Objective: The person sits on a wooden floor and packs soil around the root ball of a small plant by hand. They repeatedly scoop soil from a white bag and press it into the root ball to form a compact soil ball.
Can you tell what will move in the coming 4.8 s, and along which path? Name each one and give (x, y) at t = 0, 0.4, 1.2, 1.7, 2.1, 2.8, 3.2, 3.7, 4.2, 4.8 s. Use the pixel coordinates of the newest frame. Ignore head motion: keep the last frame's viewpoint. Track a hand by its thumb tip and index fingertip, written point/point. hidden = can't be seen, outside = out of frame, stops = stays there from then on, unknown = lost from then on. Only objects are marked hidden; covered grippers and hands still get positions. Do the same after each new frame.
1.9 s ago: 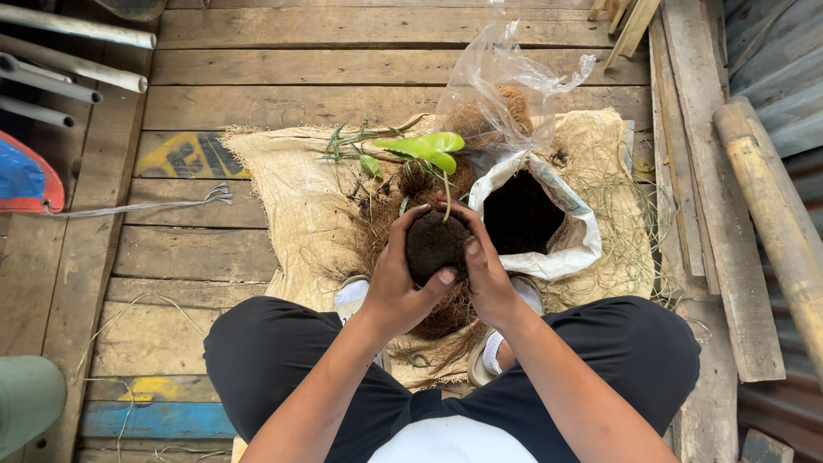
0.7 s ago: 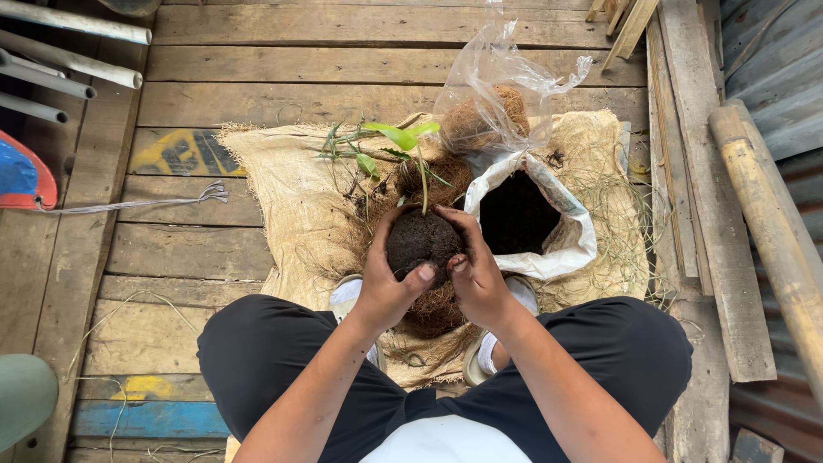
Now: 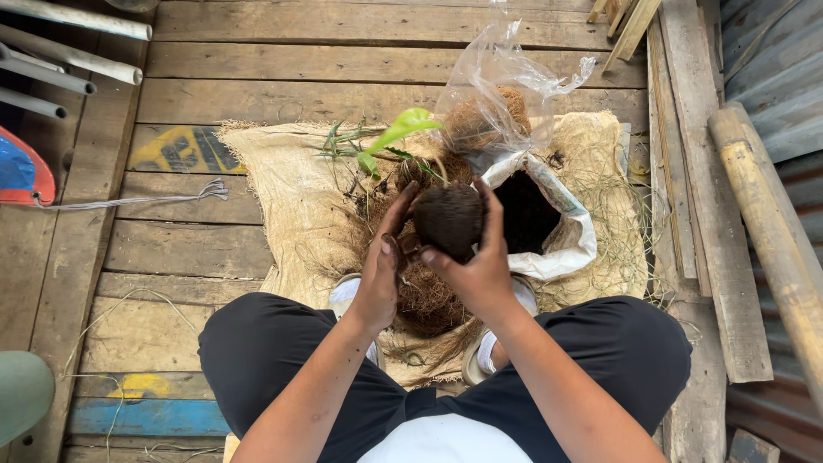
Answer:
soil ball with small green plant: (449, 220) (406, 250) (386, 258) (398, 256) (409, 271) (424, 249) (477, 237) (433, 272) (453, 263) (479, 261)
left hand: (381, 243)/(411, 192) (350, 224)/(408, 218) (332, 234)/(378, 220) (386, 259)/(402, 226) (377, 269)/(414, 239) (373, 254)/(416, 215) (415, 274)/(420, 214) (386, 223)/(435, 203) (419, 237)/(444, 232) (474, 277)/(468, 231)
right hand: (425, 257)/(476, 185) (403, 289)/(432, 217) (420, 288)/(423, 253) (419, 305)/(423, 246) (408, 303)/(431, 236) (444, 267)/(449, 216) (517, 238)/(507, 196) (438, 280)/(448, 241) (482, 258)/(474, 230) (506, 265)/(493, 236)

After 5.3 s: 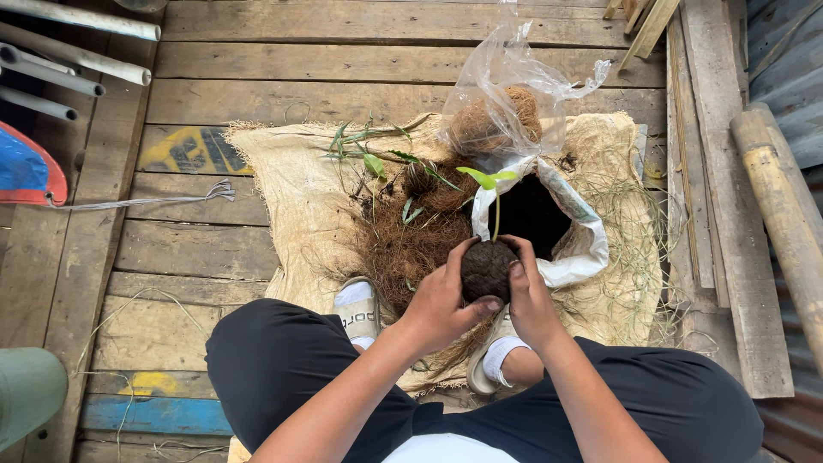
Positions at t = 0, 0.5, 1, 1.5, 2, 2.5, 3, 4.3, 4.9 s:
left hand: (503, 308)/(468, 238) (486, 288)/(471, 237) (481, 297)/(468, 235) (479, 302)/(467, 228) (487, 277)/(463, 223) (491, 296)/(464, 221) (493, 303)/(473, 222) (482, 296)/(484, 243) (490, 321)/(477, 233)
right hand: (517, 264)/(501, 242) (508, 266)/(496, 244) (496, 299)/(495, 243) (498, 293)/(494, 237) (507, 272)/(497, 237) (510, 275)/(499, 231) (509, 277)/(499, 229) (518, 276)/(501, 243) (502, 283)/(498, 251)

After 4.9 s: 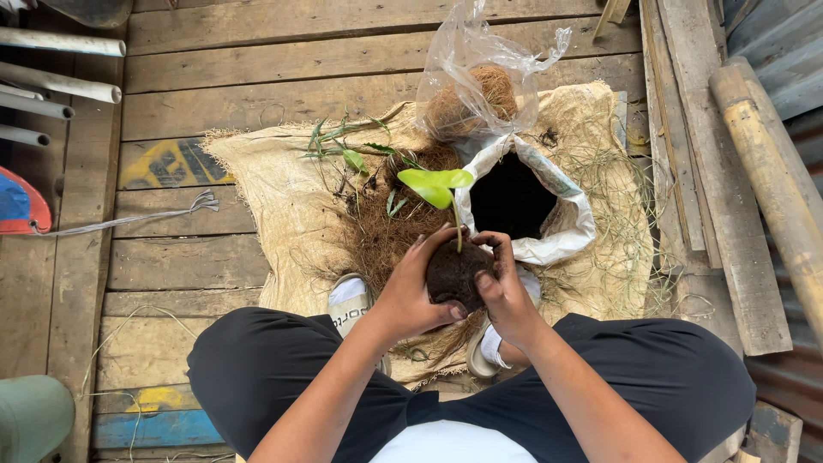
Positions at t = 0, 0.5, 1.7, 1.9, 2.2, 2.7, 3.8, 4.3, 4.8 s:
soil ball with small green plant: (459, 273) (460, 259) (456, 258) (459, 256) (456, 255) (459, 259) (440, 244) (431, 247) (429, 240)
left hand: (471, 312)/(453, 225) (474, 295)/(446, 223) (453, 255)/(448, 223) (459, 260)/(450, 226) (454, 257)/(448, 223) (459, 272)/(450, 226) (398, 225)/(440, 221) (395, 221)/(430, 218) (401, 211)/(434, 210)
right hand: (481, 273)/(477, 240) (496, 248)/(468, 236) (459, 279)/(468, 228) (457, 281)/(474, 228) (463, 277)/(472, 228) (476, 268)/(471, 232) (495, 255)/(505, 241) (496, 250)/(505, 241) (496, 229)/(520, 214)

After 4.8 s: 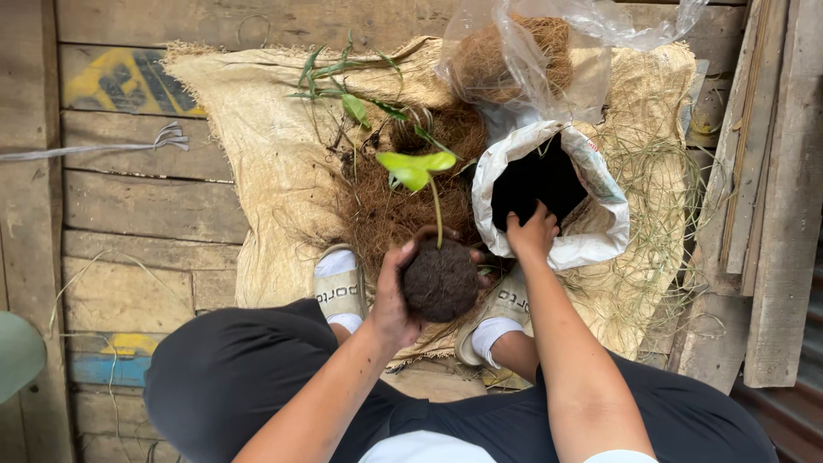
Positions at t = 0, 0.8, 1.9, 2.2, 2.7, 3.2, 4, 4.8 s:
soil ball with small green plant: (440, 279) (429, 272) (420, 274) (415, 286) (412, 305) (412, 295) (420, 287) (428, 280)
handful of dark soil: hidden (563, 169) (553, 197) (578, 193) (637, 188) (601, 190) (577, 189) (576, 184)
left hand: (408, 241)/(449, 236) (396, 238)/(434, 232) (382, 238)/(431, 228) (373, 253)/(426, 241) (367, 270)/(420, 257) (355, 245)/(442, 242) (372, 240)/(450, 242) (384, 234)/(455, 240)
right hand: (511, 216)/(540, 201) (550, 170)/(571, 168) (571, 187)/(562, 184) (581, 177)/(580, 172) (616, 206)/(631, 169) (589, 208)/(600, 175) (560, 198)/(578, 173) (568, 191)/(570, 170)

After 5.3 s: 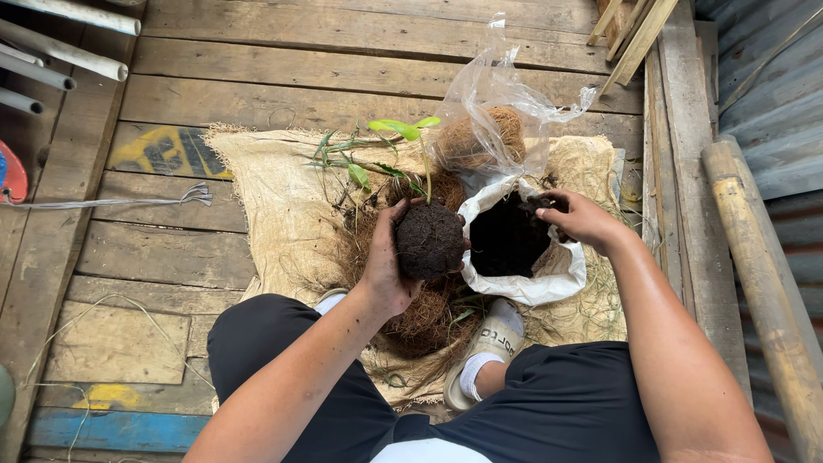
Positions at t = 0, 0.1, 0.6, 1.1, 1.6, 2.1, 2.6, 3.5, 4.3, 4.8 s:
handful of dark soil: (548, 206) (549, 206) (555, 202) (560, 204) (561, 201) (562, 204) (568, 195) (576, 189) (578, 195) (599, 187)
right hand: (538, 217)/(539, 202) (538, 220)/(539, 206) (550, 219)/(549, 192) (544, 217)/(542, 198) (554, 198)/(554, 193) (554, 209)/(545, 193) (560, 187)/(555, 186) (577, 174)/(583, 168) (571, 196)/(570, 179) (597, 180)/(595, 168)

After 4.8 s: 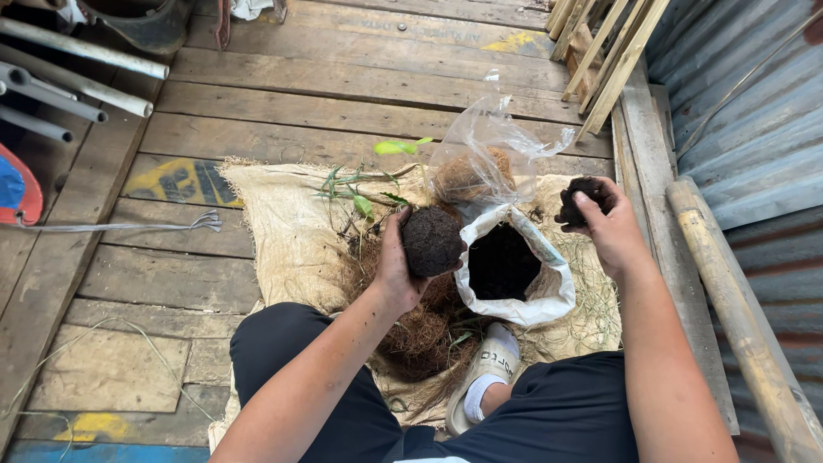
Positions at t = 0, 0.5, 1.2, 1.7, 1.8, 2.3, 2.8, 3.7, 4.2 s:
soil ball with small green plant: (431, 240) (434, 244) (431, 245) (419, 238) (425, 242) (435, 245) (442, 249) (466, 228) (467, 233)
handful of dark soil: (580, 203) (578, 199) (451, 243) hidden hidden hidden hidden hidden hidden
left hand: (402, 210)/(443, 216) (405, 211)/(448, 221) (403, 216)/(446, 223) (386, 221)/(426, 220) (388, 217)/(429, 217) (407, 214)/(446, 225) (403, 210)/(438, 206) (426, 213)/(443, 207) (472, 253)/(443, 200)
right hand: (578, 197)/(575, 188) (573, 201)/(576, 176) (432, 277)/(439, 237) (424, 292)/(433, 219) (453, 280)/(445, 211) (441, 270)/(447, 237) (485, 285)/(481, 220) (493, 224)/(479, 207) (497, 247)/(489, 210)

